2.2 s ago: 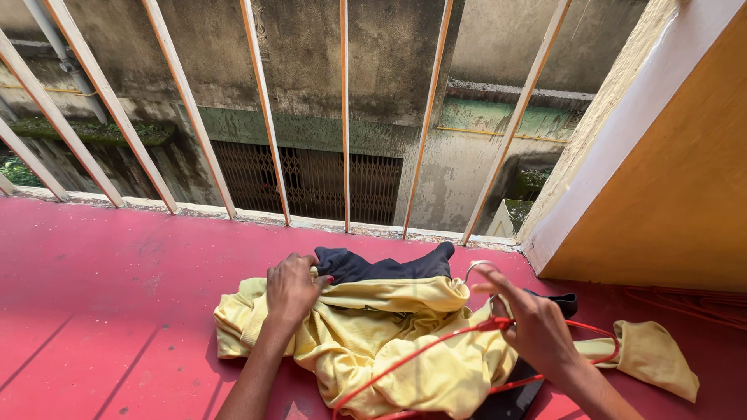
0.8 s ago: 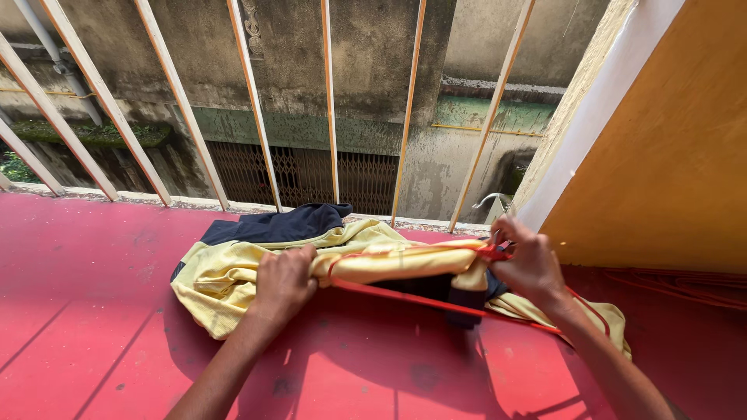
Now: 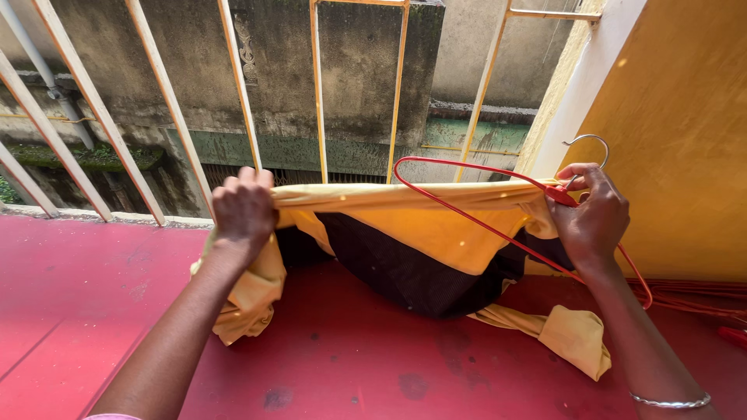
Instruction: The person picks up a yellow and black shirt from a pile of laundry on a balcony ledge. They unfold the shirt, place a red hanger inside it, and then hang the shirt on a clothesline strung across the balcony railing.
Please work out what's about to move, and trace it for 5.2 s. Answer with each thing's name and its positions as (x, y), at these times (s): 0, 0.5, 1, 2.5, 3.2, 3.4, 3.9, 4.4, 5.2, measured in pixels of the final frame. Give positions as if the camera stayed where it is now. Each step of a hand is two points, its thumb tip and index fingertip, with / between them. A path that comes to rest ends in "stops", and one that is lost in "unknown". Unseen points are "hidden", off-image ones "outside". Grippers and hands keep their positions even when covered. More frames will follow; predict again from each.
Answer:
yellow and black shirt: (403, 245) (405, 254) (398, 280) (407, 290) (407, 272) (402, 268) (413, 275) (428, 236) (438, 143)
red hanger with metal hook: (531, 222) (551, 231) (493, 247) (390, 296) (444, 218) (443, 218) (454, 221) (488, 185) (586, 56)
left hand: (259, 183)/(259, 188) (232, 207)/(228, 191) (325, 217)/(334, 215) (359, 189)/(360, 185) (301, 195)/(305, 191) (293, 195)/(305, 185) (352, 228)/(321, 181) (280, 131)/(278, 127) outside
right hand: (550, 188)/(567, 177) (571, 206)/(583, 201) (499, 232)/(510, 228) (396, 274)/(406, 262) (472, 213)/(454, 194) (470, 203)/(456, 188) (480, 201)/(471, 185) (483, 160)/(491, 138) (562, 32)/(572, 58)

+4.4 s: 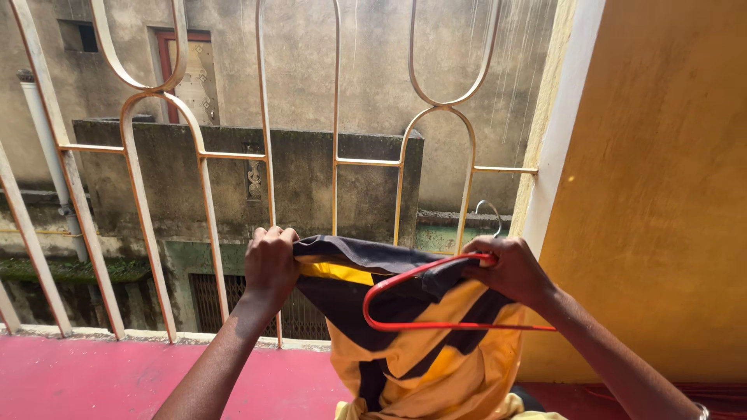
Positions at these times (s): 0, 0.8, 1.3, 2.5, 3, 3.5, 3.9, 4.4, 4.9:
yellow and black shirt: (420, 338) (424, 257) (415, 333) (383, 367) (381, 361) (378, 367) (370, 366) (346, 378) (328, 384)
red hanger with metal hook: (467, 292) (526, 195) (508, 275) (434, 329) (441, 328) (424, 333) (408, 335) (366, 330) (351, 338)
left hand: (294, 247)/(293, 244) (303, 116)/(324, 128) (347, 236)/(337, 246) (441, 305)/(439, 281) (335, 298)/(335, 290) (352, 303)/(343, 304) (351, 310)/(343, 303) (302, 319)/(301, 306) (285, 332)/(284, 317)
right hand: (460, 271)/(465, 253) (506, 179)/(516, 196) (497, 246)/(496, 249) (432, 322)/(417, 313) (446, 313)/(437, 305) (424, 318)/(414, 311) (403, 319)/(399, 315) (442, 318)/(440, 322) (413, 332)/(398, 348)

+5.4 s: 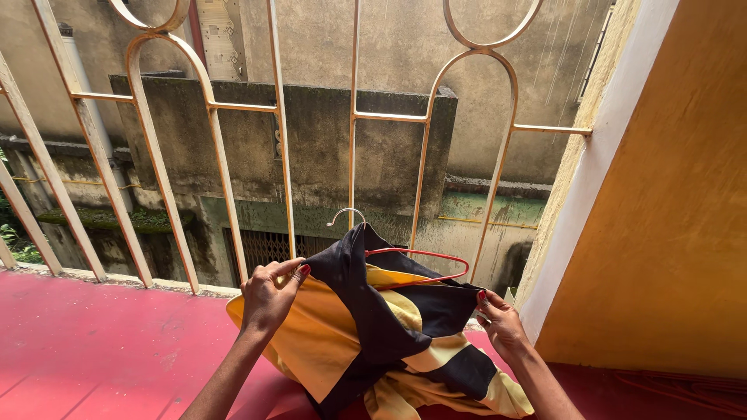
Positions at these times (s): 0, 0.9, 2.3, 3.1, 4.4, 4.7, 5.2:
yellow and black shirt: (373, 333) (371, 342) (357, 346) (351, 356) (366, 345) (377, 340) (403, 327)
red hanger with metal hook: (371, 266) (397, 262) (350, 276) (348, 288) (365, 282) (370, 286) (396, 257)
left hand: (307, 270)/(302, 261) (322, 267)/(323, 250) (281, 288)/(284, 273) (277, 293)/(280, 278) (293, 273)/(297, 260) (298, 280)/(301, 271) (323, 250)/(324, 237)
right hand: (483, 296)/(480, 294) (403, 308)/(404, 291) (440, 295)/(444, 281) (415, 356)/(405, 344) (468, 331)/(485, 344) (475, 319)/(486, 304) (501, 208)/(500, 199)

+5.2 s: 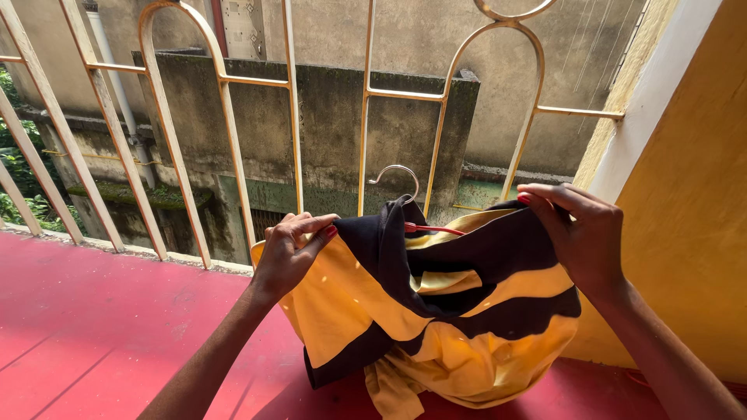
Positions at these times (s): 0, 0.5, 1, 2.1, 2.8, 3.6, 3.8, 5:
yellow and black shirt: (414, 315) (413, 302) (424, 269) (424, 239) (377, 220) (391, 136) (409, 93) (419, 148)
red hanger with metal hook: (411, 243) (415, 224) (426, 163) (448, 128) (404, 113) (390, 17) outside (420, 14)
left hand: (335, 232)/(338, 218) (330, 211)/(331, 196) (310, 158)/(309, 155) (359, 154)/(334, 140) (281, 75)/(285, 66) (245, 26)/(224, 30) outside (334, 32)/(340, 29)
right hand: (528, 197)/(527, 187) (483, 243)/(483, 222) (526, 175)/(526, 163) (544, 129)/(557, 120) (481, 152)/(483, 141) (552, 22)/(542, 1) outside (576, 1)/(562, 23)

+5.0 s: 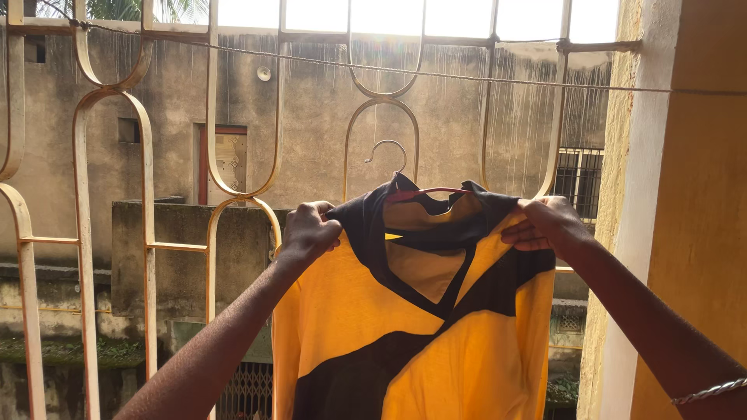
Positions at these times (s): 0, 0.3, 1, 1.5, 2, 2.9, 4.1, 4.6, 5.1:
yellow and black shirt: (414, 321) (416, 324) (391, 331) (397, 332) (400, 338) (407, 344) (384, 348) (391, 335) (391, 298)
red hanger with metal hook: (406, 210) (415, 217) (386, 225) (396, 222) (407, 226) (417, 230) (388, 235) (392, 218) (389, 176)
left hand: (336, 224)/(340, 219) (368, 230)/(350, 216) (346, 211)/(326, 227) (312, 225)/(306, 229) (290, 242)/(282, 246) (277, 261)/(275, 264) (353, 223)/(348, 222) (347, 205)/(341, 209) (305, 184)/(296, 179)
right hand: (522, 205)/(514, 217) (524, 221)/(525, 237) (464, 233)/(477, 223) (464, 221)/(483, 227) (478, 225)/(500, 239) (487, 234)/(501, 238) (441, 229)/(442, 226) (440, 206)/(458, 211) (445, 173)/(443, 167)

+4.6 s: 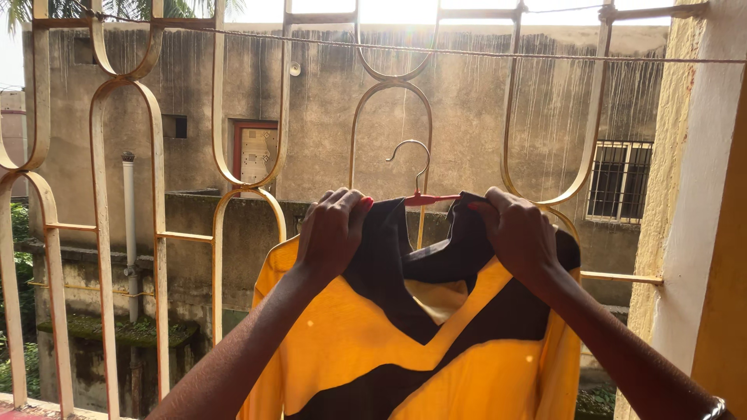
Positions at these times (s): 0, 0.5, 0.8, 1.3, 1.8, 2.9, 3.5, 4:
yellow and black shirt: (414, 338) (415, 300) (405, 293) (384, 316) (393, 385) (410, 397) (435, 313) (422, 248)
red hanger with metal hook: (418, 215) (415, 171) (415, 159) (411, 181) (424, 255) (431, 250) (438, 182) (425, 114)
left hand: (370, 201)/(364, 205) (328, 179)/(319, 174) (314, 163)/(308, 161) (312, 169)/(303, 171) (323, 244)/(318, 241) (307, 257)/(318, 244) (316, 196)/(322, 193) (304, 131)/(308, 124)
right hand: (471, 203)/(491, 209) (477, 167)/(475, 161) (484, 161)/(486, 157) (480, 193)/(488, 188) (494, 271)/(501, 264) (514, 259)/(521, 250) (526, 184)/(533, 175) (512, 113)/(515, 110)

